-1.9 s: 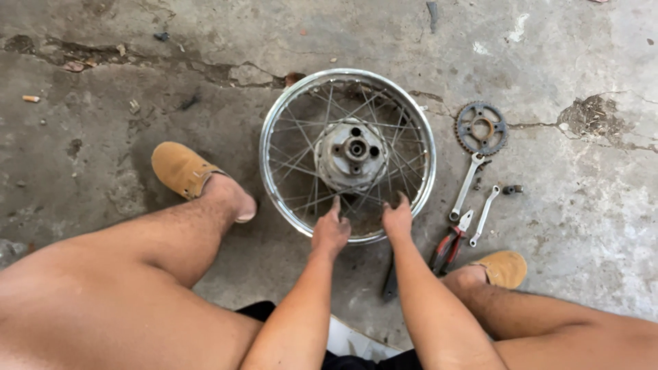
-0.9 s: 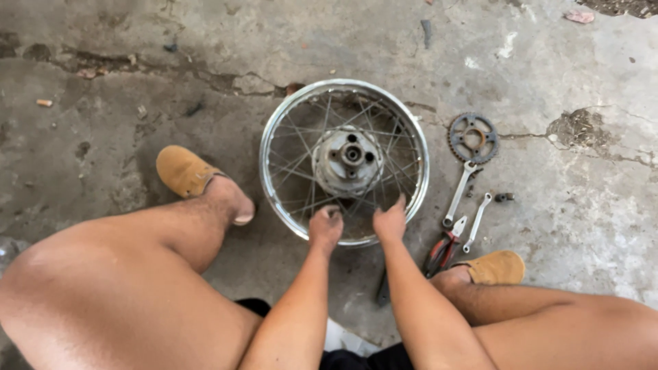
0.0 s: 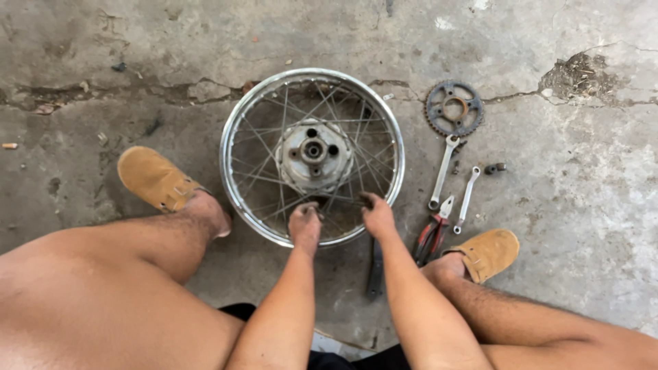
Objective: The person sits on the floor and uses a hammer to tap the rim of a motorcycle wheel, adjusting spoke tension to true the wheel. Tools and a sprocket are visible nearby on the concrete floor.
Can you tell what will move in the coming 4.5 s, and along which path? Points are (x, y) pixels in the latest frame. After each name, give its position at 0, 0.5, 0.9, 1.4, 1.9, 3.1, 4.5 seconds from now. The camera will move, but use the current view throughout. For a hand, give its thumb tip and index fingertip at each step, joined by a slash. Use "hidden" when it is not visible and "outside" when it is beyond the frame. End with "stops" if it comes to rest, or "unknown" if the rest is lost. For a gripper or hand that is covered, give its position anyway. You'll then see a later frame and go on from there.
thin metal spoke: hidden (347, 200) (354, 187) (357, 176) (358, 178) (350, 181) (345, 184)
left hand: (310, 209)/(316, 206) (331, 206)/(334, 196) (353, 198)/(355, 176) (355, 197)/(358, 173) (351, 196)/(353, 171) (340, 198)/(340, 195) (333, 181)/(326, 182)
right hand: (362, 209)/(362, 195) (362, 210)/(359, 194) (365, 195)/(359, 187) (370, 180)/(367, 173) (371, 182)/(368, 176) (361, 177)/(366, 177) (358, 187)/(361, 185)

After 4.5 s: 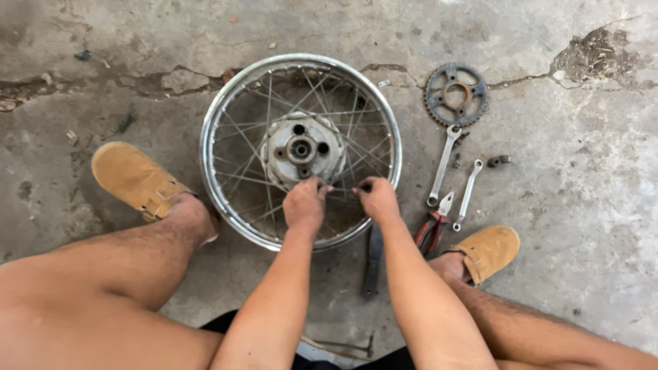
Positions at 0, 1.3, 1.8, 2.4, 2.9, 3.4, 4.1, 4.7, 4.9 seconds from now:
thin metal spoke: (341, 190) (339, 190) (349, 188) (346, 194) (354, 192) (365, 193) (386, 198) (431, 188) (423, 177)
left hand: (328, 188)/(320, 189) (317, 183)/(314, 187) (306, 180)/(305, 184) (295, 196)/(293, 199) (300, 190)/(300, 193) (319, 193)/(319, 197) (350, 210)/(348, 205) (359, 203)/(354, 202) (355, 203)/(350, 203)
right hand: (355, 192)/(358, 189) (356, 187)/(358, 185) (402, 172)/(393, 175) (404, 184)/(397, 186) (401, 185)/(398, 201) (411, 183)/(411, 198) (434, 193)/(437, 193) (453, 216)/(464, 221) (449, 205)/(451, 205)

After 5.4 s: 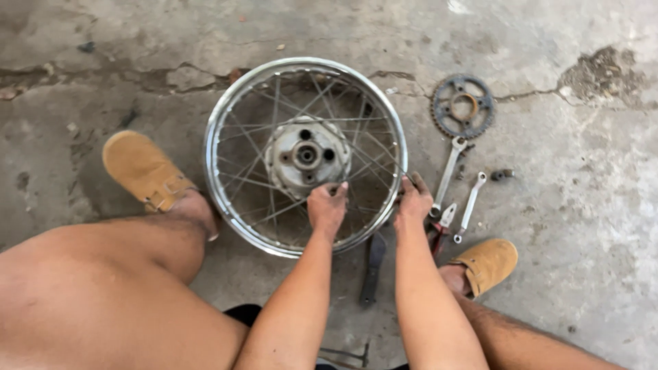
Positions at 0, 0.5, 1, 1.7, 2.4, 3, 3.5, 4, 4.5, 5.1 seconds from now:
spoked chrome motorcycle wheel: (305, 157) (305, 157) (305, 157) (305, 157) (306, 162) (313, 163) (339, 143) (341, 141) stops
thin metal spoke: (389, 156) (365, 150) (341, 166) (323, 170) (318, 171) (315, 190) (367, 168) (325, 176) (316, 183) (318, 180)
left hand: (343, 186)/(343, 191) (312, 188)/(313, 191) (320, 202)/(321, 202) (317, 196)/(319, 197) (293, 197)/(286, 193) (302, 222)/(296, 221) (375, 202)/(378, 196) (314, 201)/(312, 193) (283, 202)/(280, 197) (293, 204)/(276, 194)
right hand: (405, 179)/(417, 177) (355, 175)/(356, 177) (335, 193)/(341, 192) (323, 199)/(329, 198) (326, 193)/(329, 194) (322, 217)/(323, 214) (384, 182)/(387, 185) (326, 202)/(329, 203) (314, 206)/(319, 208) (312, 207)/(317, 209)

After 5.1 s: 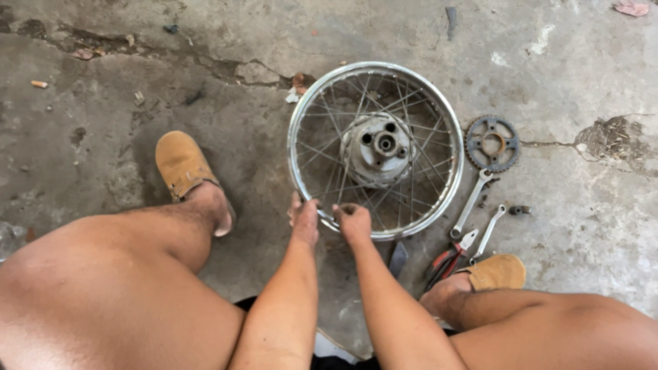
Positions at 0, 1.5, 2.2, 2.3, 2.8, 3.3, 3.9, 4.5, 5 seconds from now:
spoked chrome motorcycle wheel: (375, 151) (371, 150) (374, 143) (374, 143) (374, 143) (376, 146) (370, 145) (364, 146) (344, 150)
thin metal spoke: (343, 185) (341, 182) (429, 145) (436, 140) (428, 152) (413, 161) (385, 168) (402, 178) (357, 187)
left hand: (317, 204)/(301, 193) (313, 196)/(294, 192) (337, 189)/(323, 178) (343, 191)/(340, 184) (375, 203)/(371, 196) (380, 207)/(371, 199) (347, 178)/(338, 175) (392, 202)/(385, 200) (337, 198)/(331, 203)
right hand: (334, 209)/(337, 212) (337, 203)/(342, 201) (419, 166)/(415, 168) (424, 165)/(421, 166) (420, 178)/(414, 180) (411, 184)/(405, 186) (386, 187)/(380, 189) (402, 198)/(399, 201) (346, 205)/(344, 208)

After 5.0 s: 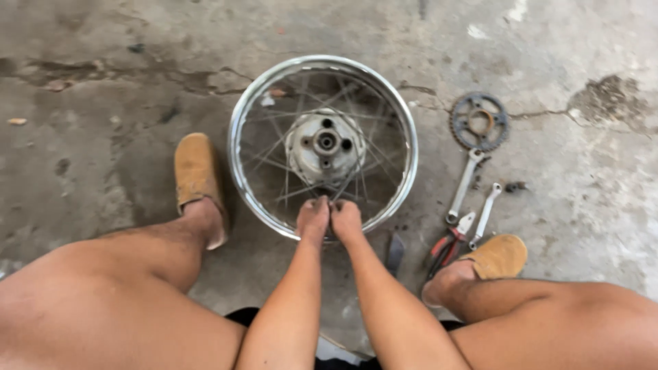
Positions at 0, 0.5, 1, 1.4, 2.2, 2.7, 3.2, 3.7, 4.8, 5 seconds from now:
spoked chrome motorcycle wheel: (323, 149) (310, 153) (306, 154) (312, 150) (307, 148) (307, 149) (308, 152) stops
thin metal spoke: (342, 185) (343, 190) (348, 201) (324, 202) (358, 241) (354, 241) (352, 242) (349, 226) (345, 215) (348, 218)
left hand: (324, 198)/(320, 204) (323, 206)/(325, 206) (331, 205)/(331, 209) (334, 217)/(330, 220) (346, 224)/(348, 215) (340, 220)/(347, 218) (338, 219)/(343, 220) (347, 224)/(344, 216) (353, 211)/(353, 206) (353, 222)/(356, 222)
right hand: (333, 204)/(333, 207) (336, 215)/(334, 219) (358, 203)/(353, 205) (332, 204)/(336, 206) (363, 285)/(364, 278) (367, 271)/(368, 268) (364, 281)/(363, 278) (361, 251)/(359, 252) (357, 242)/(354, 243) (352, 244)/(353, 245)

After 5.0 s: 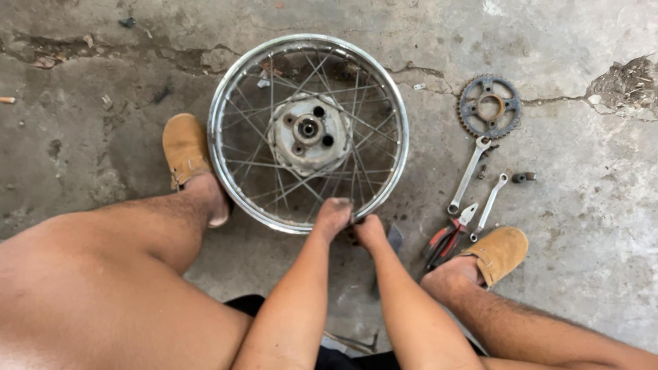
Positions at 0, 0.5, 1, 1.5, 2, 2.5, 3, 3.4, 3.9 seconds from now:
thin metal spoke: (347, 200) (339, 202) (335, 200) (340, 201) (336, 201) (335, 195) (332, 191) stops
left hand: (352, 204)/(355, 205) (346, 211)/(347, 212) (329, 203)/(331, 196) (331, 196)/(331, 195) (329, 195)/(330, 195) (329, 194)/(331, 194) (324, 191)/(326, 193) (320, 194)/(323, 194) (316, 188)/(316, 193)
right hand: (351, 226)/(351, 227) (348, 228)/(355, 229) (367, 213)/(359, 217) (374, 213)/(370, 215) (394, 194)/(399, 193) (348, 190)/(354, 189) (347, 188)/(352, 188) (333, 205)/(332, 202) (345, 187)/(349, 183)

